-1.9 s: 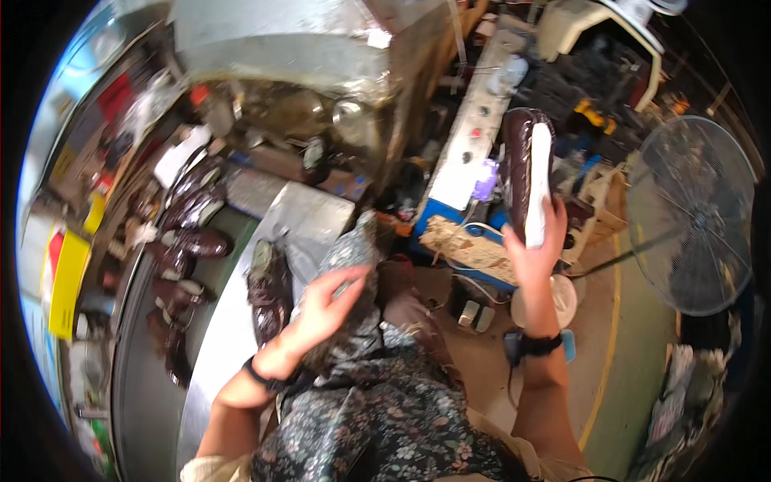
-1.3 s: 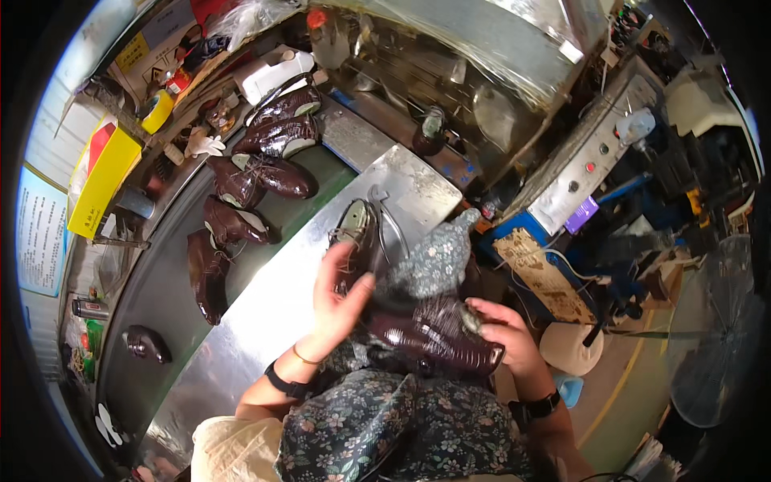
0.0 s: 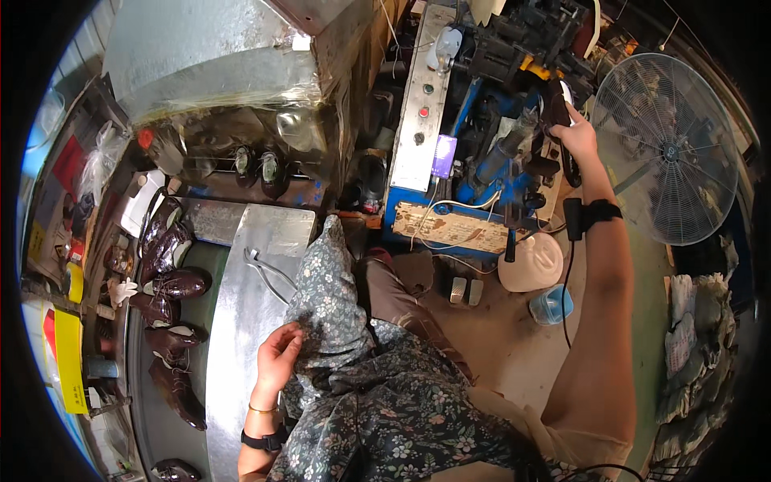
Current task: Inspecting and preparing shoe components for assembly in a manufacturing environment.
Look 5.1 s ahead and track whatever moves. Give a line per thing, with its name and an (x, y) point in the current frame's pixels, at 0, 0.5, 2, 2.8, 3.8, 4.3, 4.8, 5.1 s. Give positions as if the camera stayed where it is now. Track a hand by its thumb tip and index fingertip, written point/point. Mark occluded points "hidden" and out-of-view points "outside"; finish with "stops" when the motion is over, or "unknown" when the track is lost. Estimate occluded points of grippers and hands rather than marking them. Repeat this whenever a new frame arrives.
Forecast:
glossy brown leather shoe: (561, 127) (544, 126) (537, 145) stops
glossy brown leather shoe: (178, 283) (178, 283) (284, 301) (339, 303) (344, 317) (325, 313) (322, 315) (325, 320)
left hand: (298, 340)/(296, 325) (317, 340)/(316, 325) (269, 374)/(249, 329) (321, 279)/(297, 245) (329, 283)/(317, 263) (292, 290)/(294, 296) (294, 311)/(298, 312) (289, 255)/(295, 281)
right hand: (555, 129)/(567, 103) (523, 139)/(540, 109) (264, 237)/(265, 214) (327, 289)/(326, 266) (337, 304)/(339, 286) (319, 305)/(329, 290) (324, 304)/(332, 282) (306, 243)/(302, 254)

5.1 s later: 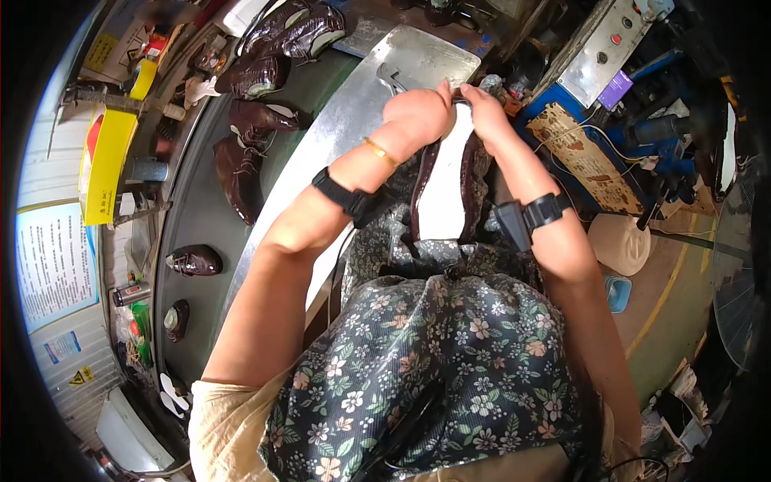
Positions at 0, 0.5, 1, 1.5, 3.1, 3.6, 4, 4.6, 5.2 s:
glossy brown leather shoe: (724, 151) (724, 151) (714, 150) (480, 152) hidden hidden hidden hidden hidden
glossy brown leather shoe: (446, 175) (447, 164) (341, 138) (341, 138) (472, 238) (483, 240) (476, 237) (480, 244) (477, 236)
metal lasting pliers: (393, 80) (393, 80) (393, 80) (393, 80) (575, 108) (547, 244) (546, 233) (536, 233) (527, 244)
left hand: (445, 86)/(432, 119) (441, 207)/(435, 168) (374, 209)/(388, 180) (470, 99)/(478, 98) (490, 240)/(495, 199) (503, 245)/(504, 214) (499, 240)/(492, 206) (500, 247)/(496, 214) (500, 235)/(503, 211)
right hand: (466, 85)/(452, 95) (466, 71)/(449, 82) (706, 139)/(724, 134) (535, 182)/(573, 123) (568, 144)/(557, 159) (544, 265)/(553, 277) (549, 252)/(553, 266) (545, 257)/(551, 265) (533, 256)/(539, 248)

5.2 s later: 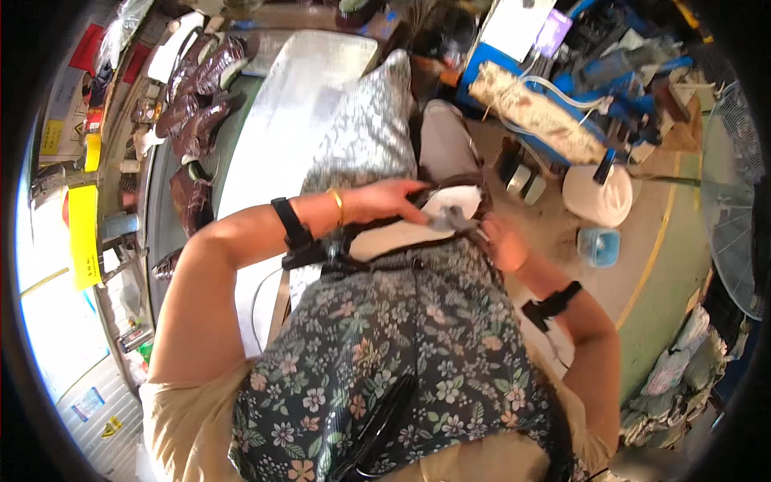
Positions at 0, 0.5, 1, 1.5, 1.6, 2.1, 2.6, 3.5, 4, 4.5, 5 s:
glossy brown leather shoe: (416, 224) (423, 231) (427, 227) (433, 231) (432, 231) (402, 224) (346, 232) (704, 65) (696, 66) (688, 55) hidden
metal lasting pliers: (464, 225) (473, 214) (488, 225) (507, 245) (502, 214) (456, 146) (284, 155) stops
left hand: (430, 222)/(436, 193) (438, 231)/(436, 184) (469, 218)/(456, 197) (470, 220)/(459, 209) (467, 224)/(459, 204) (429, 235)/(414, 203) (330, 281)/(339, 201) (321, 197)/(322, 184) (338, 198)/(337, 184) (227, 128)/(228, 126) (215, 109)/(225, 112)
right hand: (475, 235)/(481, 226) (481, 238)/(491, 240) (491, 235)/(498, 227) (502, 273)/(509, 272) (490, 254)/(493, 260) (463, 179)/(472, 188) (356, 175)/(357, 158) (690, 82)/(710, 65) (665, 72)/(687, 56) (673, 53)/(687, 40) (681, 40)/(686, 22)

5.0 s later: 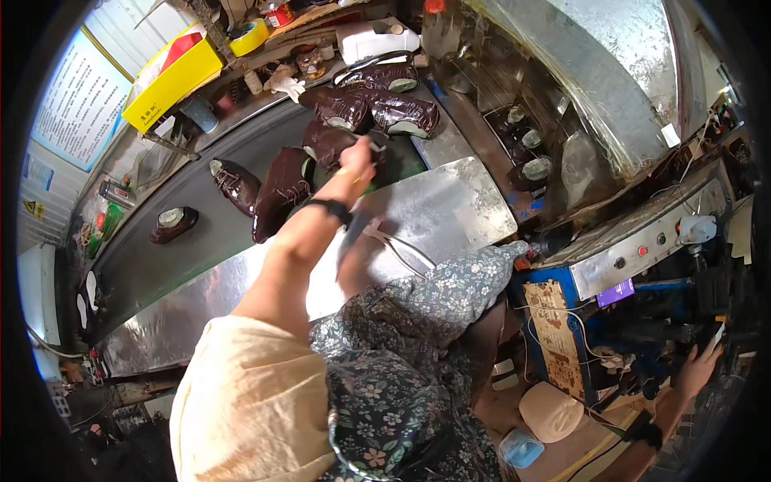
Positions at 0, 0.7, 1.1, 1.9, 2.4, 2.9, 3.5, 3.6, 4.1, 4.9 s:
glossy brown leather shoe: (708, 347) (686, 387) stops
glossy brown leather shoe: (339, 147) (408, 357) (435, 350) (444, 334) (449, 342) (433, 326) (446, 396) (423, 384) (446, 377) (446, 380)
metal lasting pliers: (398, 246) (398, 246) (398, 246) (398, 246) (398, 246) (398, 246) (398, 246) (398, 246) (398, 246) (502, 405)
left hand: (365, 138)/(367, 148) (448, 262)/(468, 273) (483, 289)/(488, 274) (468, 299)/(477, 275) (474, 283)/(485, 270) (443, 293)/(436, 277) (407, 350)/(439, 331) (411, 366)/(434, 353) (442, 384)/(464, 370) (454, 383)/(472, 371)
right hand: (696, 346)/(710, 334) (447, 307)/(469, 288) (468, 312)/(486, 294) (476, 313)/(453, 315) (459, 337)/(469, 314) (441, 320)/(454, 300) (438, 384)/(446, 349) (434, 393)/(442, 367) (474, 340)/(473, 338) (490, 417)/(489, 419)

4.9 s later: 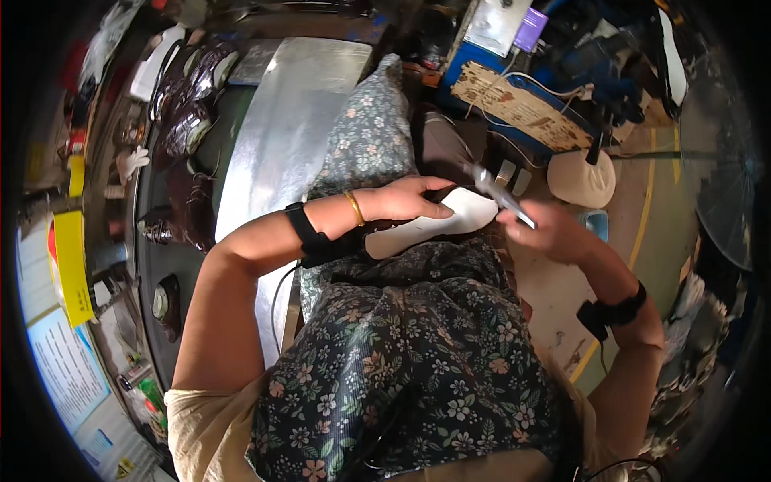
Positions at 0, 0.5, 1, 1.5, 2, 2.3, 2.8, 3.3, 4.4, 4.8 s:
glossy brown leather shoe: (671, 60) (671, 60) (671, 60) (671, 60) (671, 60) (671, 60) (671, 60) (670, 49) (368, 70) (338, 8)
glossy brown leather shoe: (430, 221) (440, 217) (463, 224) (434, 227) (390, 192) (268, 147) (274, 169) (274, 169) (284, 160) (314, 166)
metal lasting pliers: (500, 195) (480, 203) (480, 226) (487, 214) (475, 160) (330, 71) (302, 94) stops
left hand: (448, 217)/(456, 192) (444, 214)/(453, 184) (468, 204)/(462, 214) (449, 235)/(461, 207) (392, 189)/(397, 167) (296, 197)/(270, 152) (329, 213)/(327, 189) (382, 192)/(384, 168) (293, 206)/(256, 188) (287, 237)/(257, 192)
right hand: (505, 218)/(509, 221) (490, 227)/(492, 220) (484, 247)/(491, 238) (482, 236)/(491, 243) (459, 193)/(466, 201) (332, 110)/(340, 95) (550, 49)/(552, 25) (652, 66)/(680, 58) (384, 64)/(366, 35) (290, 103)/(287, 102)

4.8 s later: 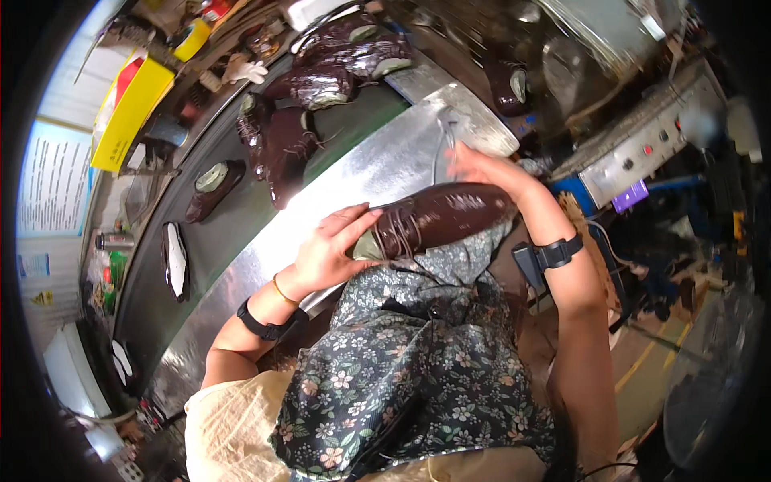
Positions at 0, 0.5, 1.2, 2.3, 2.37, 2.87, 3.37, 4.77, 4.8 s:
glossy brown leather shoe: (434, 221) (687, 266) (711, 269) (728, 257) (728, 257) (728, 257) (728, 257) hidden hidden
glossy brown leather shoe: (288, 152) (288, 152) (288, 152) (337, 176) (333, 181) (469, 269) (476, 247) (459, 251) (461, 253)
left hand: (374, 259)/(379, 209) (453, 256)/(479, 230) (438, 270)/(456, 253) (428, 208)/(424, 169) (440, 213)/(440, 180) (491, 249)/(502, 182) (508, 204)/(514, 179) (465, 198)/(443, 204) (464, 206)/(446, 205)
right hand: (453, 160)/(440, 148) (667, 311)/(694, 286) (694, 276)/(716, 267) (689, 226)/(691, 215) (616, 195)/(615, 179) (481, 212)/(488, 189) (503, 235)/(503, 226) (459, 240)/(484, 227) (459, 242)/(484, 224)

